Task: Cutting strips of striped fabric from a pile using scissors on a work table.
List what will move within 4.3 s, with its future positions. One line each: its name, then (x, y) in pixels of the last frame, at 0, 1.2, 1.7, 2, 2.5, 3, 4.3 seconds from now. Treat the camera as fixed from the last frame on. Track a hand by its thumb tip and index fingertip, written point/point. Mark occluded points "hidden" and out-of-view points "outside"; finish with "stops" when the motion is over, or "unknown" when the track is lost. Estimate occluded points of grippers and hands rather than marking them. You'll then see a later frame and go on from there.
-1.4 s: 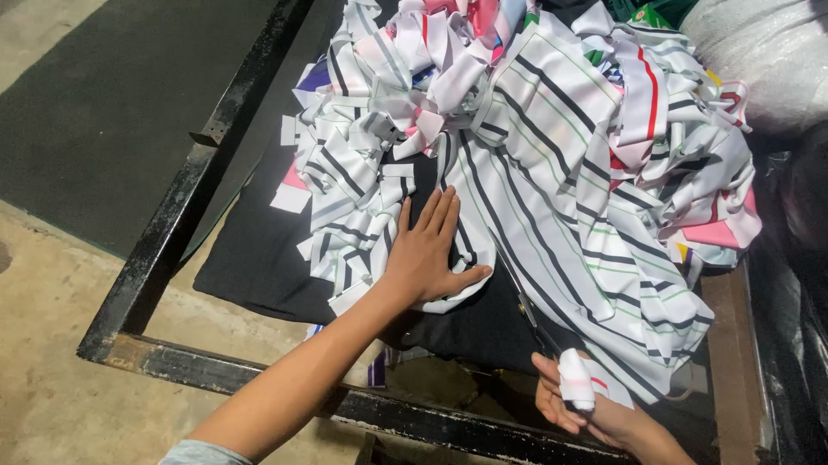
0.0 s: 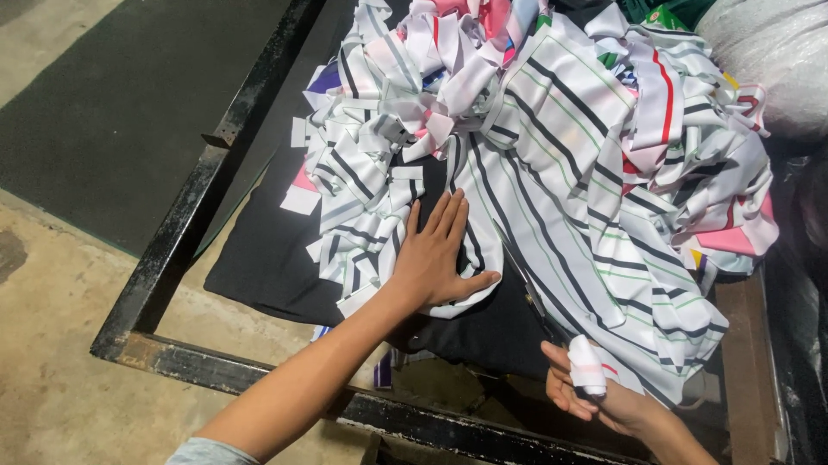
large black scissors: (534, 305) (526, 291) (523, 285) (524, 284) (574, 344) (591, 232) (542, 311)
long striped fabric strip: (481, 267) (481, 267) (481, 267) (481, 267) (472, 260) (467, 280) (474, 306)
left hand: (498, 276)/(464, 200) (497, 279)/(464, 200) (498, 281)/(464, 200) (497, 281)/(464, 199) (480, 282)/(461, 196) (481, 259)/(475, 199) (503, 276)/(477, 203)
right hand: (543, 346)/(566, 402) (531, 334)/(539, 379) (524, 327)/(543, 379) (531, 332)/(550, 380) (639, 395)/(652, 427) (594, 282)/(587, 314) (565, 355)/(573, 393)

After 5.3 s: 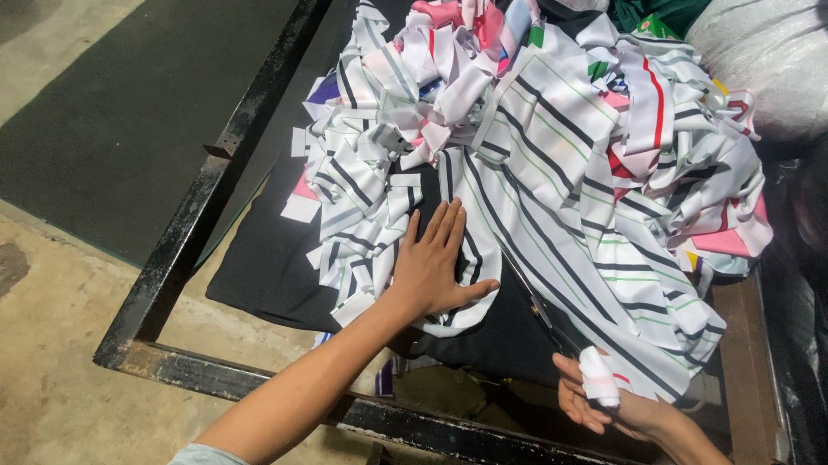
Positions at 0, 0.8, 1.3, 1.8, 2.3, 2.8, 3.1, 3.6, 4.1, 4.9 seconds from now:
large black scissors: (540, 311) (532, 300) (533, 302) (526, 296) (524, 291) (520, 284) (516, 277) (512, 271) (532, 338) (665, 241)
long striped fabric strip: (470, 311) (470, 311) (470, 311) (470, 311) (470, 311) (470, 311) (470, 311) (470, 311) (453, 321) (457, 323)
left hand: (498, 283)/(463, 207) (497, 284)/(463, 208) (496, 285)/(463, 207) (496, 286)/(461, 208) (497, 287)/(461, 208) (497, 289)/(462, 209) (498, 290)/(462, 209) (498, 293)/(462, 210) (488, 299)/(455, 208) (493, 280)/(468, 220)
right hand: (557, 358)/(574, 419) (545, 345)/(564, 403) (548, 343)/(568, 395) (544, 337)/(562, 375) (542, 334)/(562, 371) (538, 324)/(557, 361) (533, 317)/(552, 352) (518, 310)/(539, 354) (574, 377)/(592, 419) (669, 295)/(638, 322)

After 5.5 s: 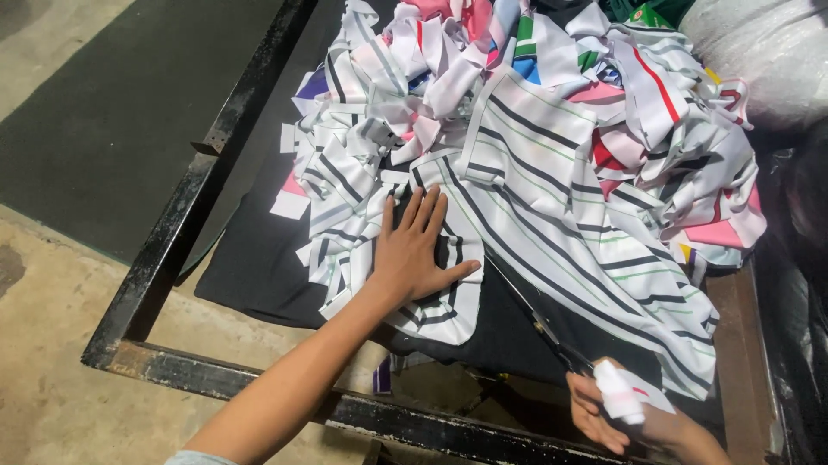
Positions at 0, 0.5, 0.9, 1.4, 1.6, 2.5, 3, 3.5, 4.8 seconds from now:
large black scissors: (542, 327) (523, 296) (518, 295) (514, 287) (519, 289) (508, 277) (503, 271) (512, 297) (619, 242)
left hand: (478, 264)/(445, 190) (477, 270)/(440, 192) (477, 271)/(439, 192) (477, 273)/(438, 192) (477, 274)/(438, 192) (478, 277)/(437, 193) (478, 277)/(437, 194) (477, 279)/(438, 193) (478, 248)/(459, 204)
right hand: (606, 374)/(595, 404) (550, 333)/(565, 373) (542, 333)/(561, 369) (537, 327)/(561, 361) (544, 333)/(567, 379) (527, 322)/(548, 369) (513, 316)/(547, 361) (549, 344)/(569, 379) (673, 312)/(640, 340)

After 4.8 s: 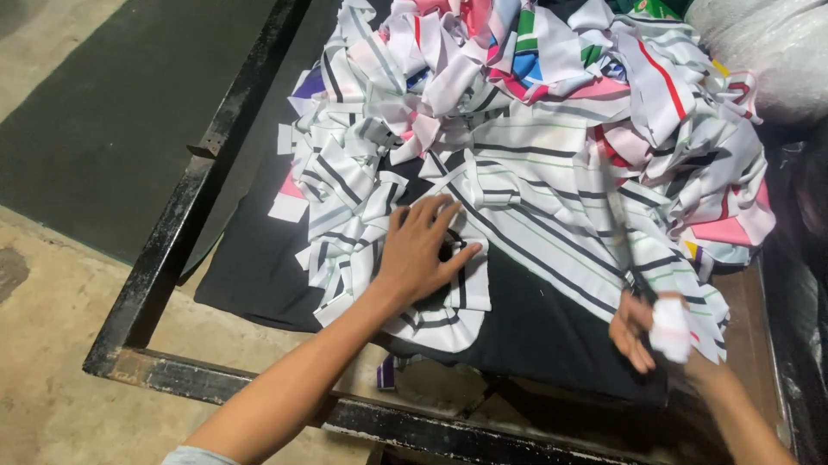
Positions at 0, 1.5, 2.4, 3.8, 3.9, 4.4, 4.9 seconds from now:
large black scissors: (622, 239) (522, 282) (513, 279) (501, 268) (500, 267) (495, 264) (488, 254)
left hand: (478, 249)/(459, 204) (480, 268)/(431, 195) (480, 270)/(430, 194) (481, 276)/(422, 192) stops
right hand: (678, 309)/(644, 337) (546, 327)/(570, 364) (538, 320)/(563, 365) (525, 310)/(547, 347) (527, 313)/(543, 345) (521, 311)/(540, 342) (519, 303)/(525, 331)

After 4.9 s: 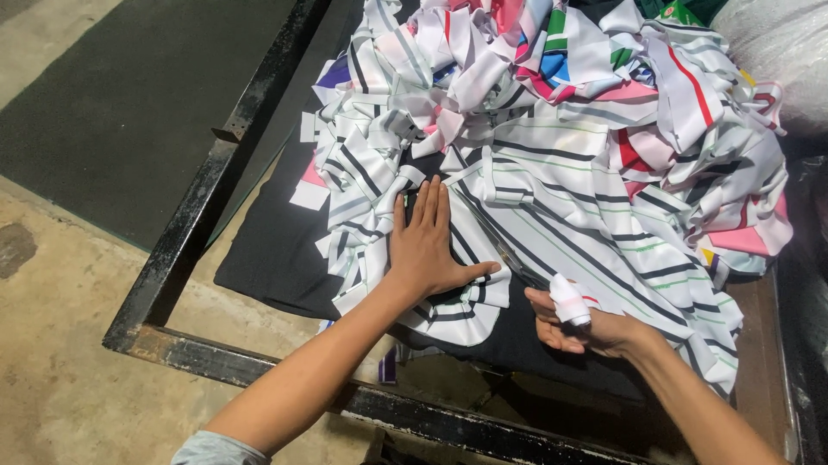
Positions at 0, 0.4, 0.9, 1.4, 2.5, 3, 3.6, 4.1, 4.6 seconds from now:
large black scissors: (506, 252) (502, 250) (546, 293) (599, 167) (655, 236) (620, 213) (602, 298) (535, 293) (539, 284)
white fabric piece with black and green stripes: (591, 235) (591, 235) (591, 235) (590, 239) (610, 247) (614, 252) stops
long striped fabric strip: (464, 310) (464, 310) (464, 313) (461, 331) (436, 294) (440, 298) stops
left hand: (499, 271)/(443, 187) (499, 272)/(443, 187) (483, 246)/(436, 173) (521, 297)/(524, 252) (456, 222)/(461, 221) (482, 233)/(489, 214) (477, 233)/(490, 210) (472, 245)/(491, 226) (478, 244)/(491, 228)
right hand: (536, 302)/(539, 330) (531, 293)/(529, 320) (603, 336)/(620, 375) (602, 238)/(595, 261) (609, 280)/(604, 295) (595, 256)/(577, 253) (600, 326)/(554, 351) (546, 337)/(563, 389) (538, 336)/(583, 383)

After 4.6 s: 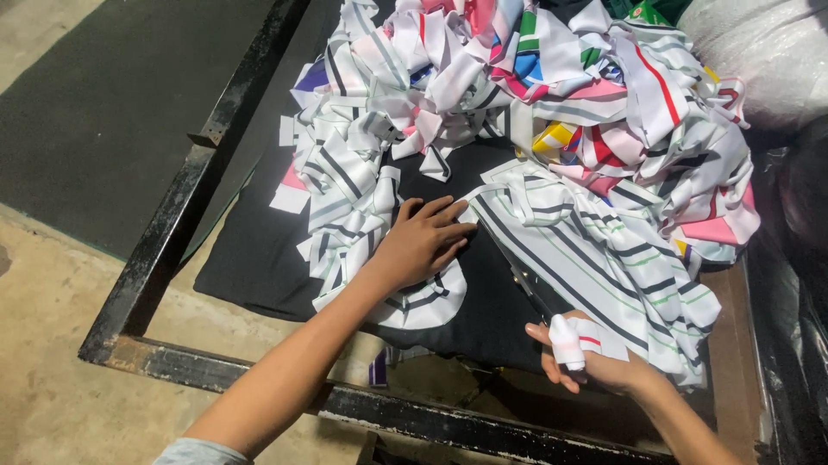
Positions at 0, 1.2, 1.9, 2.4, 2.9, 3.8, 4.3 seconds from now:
large black scissors: (521, 280) (522, 270) (518, 265) (512, 259) (598, 226) (620, 231) (533, 262)
white fabric piece with black and green stripes: (595, 251) (595, 251) (595, 251) (595, 251) (595, 251) (556, 243) (536, 263)
long striped fabric strip: (426, 300) (426, 300) (426, 300) (426, 300) (395, 281) (345, 262) (345, 262)
left hand: (462, 243)/(474, 227) (465, 243)/(473, 227) (466, 245)/(472, 229) (465, 244)/(470, 230) (428, 193)/(418, 167) (454, 211)/(437, 191) (442, 182)/(416, 147)
right hand: (522, 331)/(567, 376) (535, 321)/(554, 354) (528, 316)/(548, 349) (524, 307)/(535, 334) (585, 280)/(573, 328) (585, 275)/(579, 304) (541, 317)/(495, 345)

